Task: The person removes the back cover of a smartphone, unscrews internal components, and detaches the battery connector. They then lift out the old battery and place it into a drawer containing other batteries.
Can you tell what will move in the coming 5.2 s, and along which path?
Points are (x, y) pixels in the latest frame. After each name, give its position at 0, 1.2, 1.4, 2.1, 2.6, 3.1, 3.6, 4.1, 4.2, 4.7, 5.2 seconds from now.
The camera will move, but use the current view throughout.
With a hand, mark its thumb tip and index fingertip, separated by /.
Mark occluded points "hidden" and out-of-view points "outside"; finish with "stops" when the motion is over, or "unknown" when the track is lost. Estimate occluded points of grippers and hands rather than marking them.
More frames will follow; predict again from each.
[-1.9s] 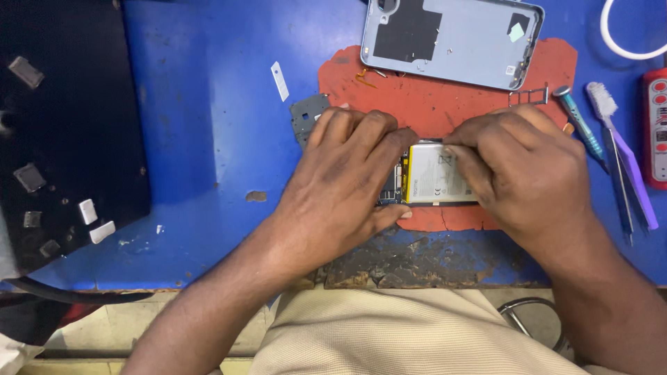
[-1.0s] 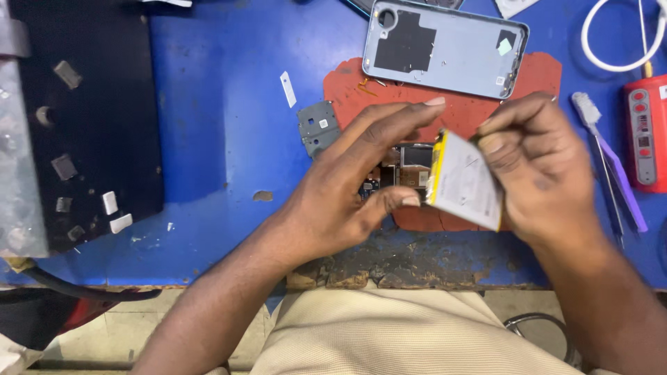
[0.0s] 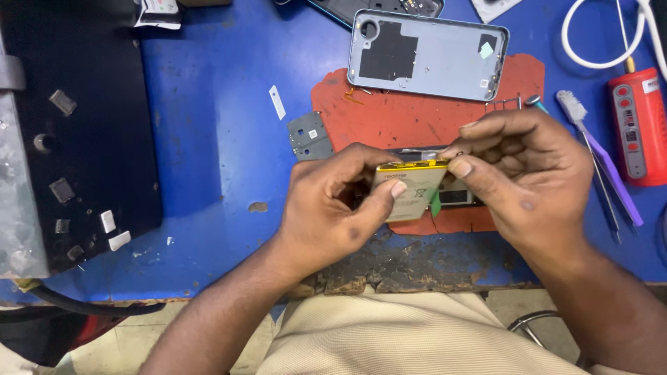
Realme battery with yellow edges: (409, 192) (406, 212) (405, 212) (404, 216) (401, 215) (395, 215) (390, 224) (389, 227) (390, 228) (388, 232) (392, 242)
left hand: (397, 185)/(397, 167) (381, 198)/(380, 175) (379, 193)/(375, 175) (372, 180)/(384, 183) (375, 175)/(375, 186) (395, 199)/(390, 186) (401, 204)/(392, 193) (401, 209)/(393, 200) (401, 212)/(393, 203) (400, 219)/(394, 212) (410, 228)/(401, 222)
right hand: (461, 161)/(474, 137) (422, 206)/(440, 152) (422, 206)/(442, 155) (431, 202)/(460, 154) (431, 200)/(463, 156) (449, 183)/(490, 144) (422, 177)/(447, 165) (423, 195)/(441, 170) (418, 195)/(437, 173) (401, 196)/(433, 180) (425, 198)/(449, 165)

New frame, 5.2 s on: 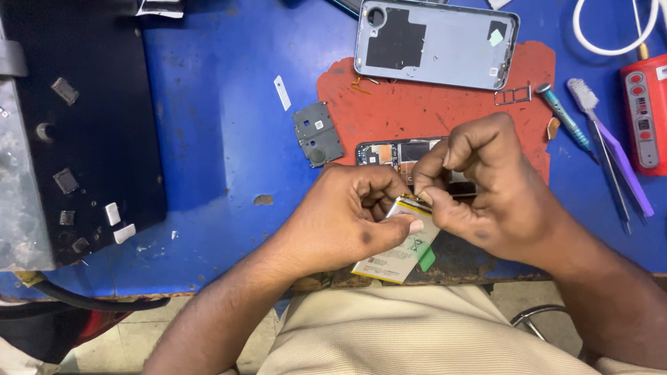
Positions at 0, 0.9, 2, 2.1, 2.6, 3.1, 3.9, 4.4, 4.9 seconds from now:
Realme battery with yellow edges: (397, 240) (410, 243) (405, 240) (403, 240) (406, 238) (416, 236) (402, 221) (407, 216) (404, 220)
left hand: (416, 225)/(407, 218) (421, 227)/(420, 220) (424, 226)/(408, 224) (423, 224)/(411, 221) (424, 229)/(410, 224) (428, 227)/(414, 219) (415, 204)/(403, 198) stops
right hand: (431, 194)/(457, 161) (440, 200)/(444, 163) (439, 198)/(459, 164) (432, 199)/(459, 166) (431, 196)/(463, 164) (443, 191)/(462, 157) (441, 185)/(470, 152) (423, 179)/(462, 162) (431, 183)/(473, 171)

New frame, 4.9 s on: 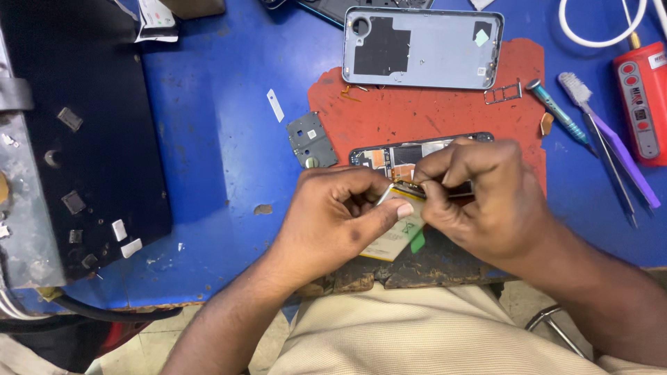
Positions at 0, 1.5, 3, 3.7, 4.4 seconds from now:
amber tape strip: hidden (432, 196) (458, 114) hidden hidden
left hand: (404, 208)/(393, 203) (399, 209)/(392, 203) (393, 200)/(389, 195) (385, 189)/(384, 186) (389, 195)/(387, 187)
right hand: (420, 184)/(458, 170) (450, 173)/(477, 134) (492, 133)/(495, 111) (461, 189)/(469, 142) (458, 182)/(446, 157)

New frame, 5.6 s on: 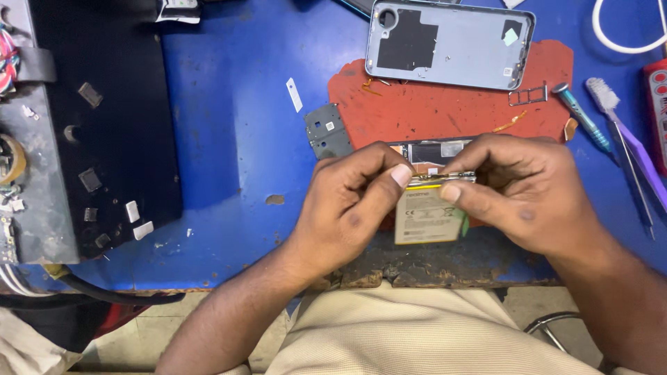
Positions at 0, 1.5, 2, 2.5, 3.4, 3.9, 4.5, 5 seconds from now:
Realme battery with yellow edges: (430, 210) (429, 203) (411, 176) (318, 116) (245, 202) hidden hidden hidden
wooden drawer: hidden hidden hidden hidden (456, 276) outside outside outside
Oppo battery with green sticker: hidden hidden hidden hidden hidden (261, 311) (263, 322) (284, 356)
left hand: (401, 174)/(408, 183) (415, 204)/(418, 172) (387, 180)/(391, 145) (296, 119)/(286, 77) (186, 228)/(181, 238) (295, 349)/(285, 351) (257, 327)/(262, 296) (277, 363)/(274, 346)
right hand: (450, 190)/(446, 178) (455, 165)/(450, 155) (610, 179)/(602, 174) (462, 289)/(464, 279) (487, 319)/(484, 299) (428, 366)/(446, 351) outside/(358, 361) (322, 373)/(313, 332)

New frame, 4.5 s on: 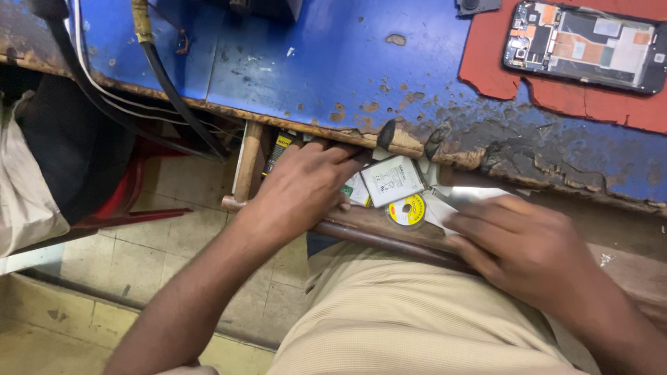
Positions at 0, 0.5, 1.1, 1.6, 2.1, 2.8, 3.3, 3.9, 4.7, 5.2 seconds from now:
Oppo battery with green sticker: (352, 190) (388, 202) (422, 206) (423, 206) (423, 209) (469, 192) (521, 176) (531, 179) (517, 174) (507, 179)
grey Samsung battery: (392, 180) (392, 180) (392, 180) (392, 180) (392, 180) (392, 180) (384, 195) (421, 212) stops
white battery with black and yellow edges: hidden hidden hidden hidden hidden hidden hidden hidden (354, 189) (365, 202)
left hand: (340, 199)/(359, 163) (384, 202)/(382, 189) (413, 211)/(414, 200) (413, 212)/(416, 198) (415, 213)/(418, 199) (340, 175)/(339, 160) (367, 188)/(363, 160) (336, 174)/(304, 181) (349, 141)/(352, 126) (334, 167)/(334, 168)
right hand: (457, 246)/(457, 224) (418, 232)/(414, 193) (438, 226)/(433, 212) (439, 227)/(434, 211) (440, 228)/(434, 213) (480, 214)/(478, 191) (526, 199)/(531, 179) (534, 199)/(541, 183) (523, 193)/(530, 176) (515, 198)/(520, 173)

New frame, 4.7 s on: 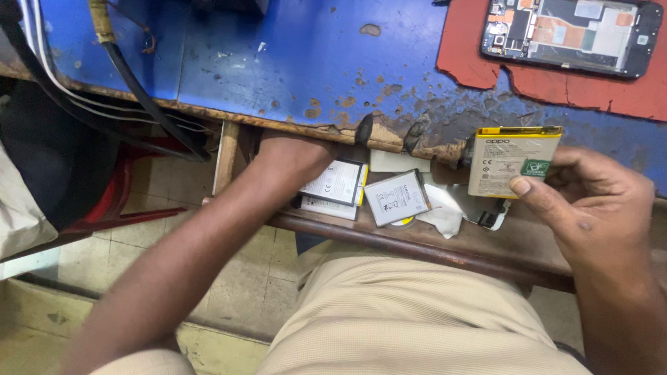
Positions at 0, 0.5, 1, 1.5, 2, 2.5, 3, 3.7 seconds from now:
Oppo battery with green sticker: (513, 162) (502, 168) (479, 175) (436, 193) (431, 193) (433, 202) (491, 190) (473, 195)
white battery with black and yellow edges: (333, 181) (344, 196) stops
plain silver battery with yellow edge: hidden hidden (320, 147) (319, 152) (319, 152) (319, 152) (324, 150) (318, 161)
left hand: (337, 132)/(341, 117) (323, 160)/(324, 161) (302, 156)/(292, 156) (281, 168)/(283, 163) (273, 157)/(279, 144) (304, 170)/(301, 159) (320, 176)/(299, 162) (305, 159)/(296, 141)
right hand: (519, 182)/(527, 164) (511, 187)/(516, 162) (493, 192)/(503, 167) (461, 208)/(463, 175) (456, 203)/(458, 170) (458, 208)/(452, 174) (494, 208)/(501, 212) (493, 217)/(505, 210)

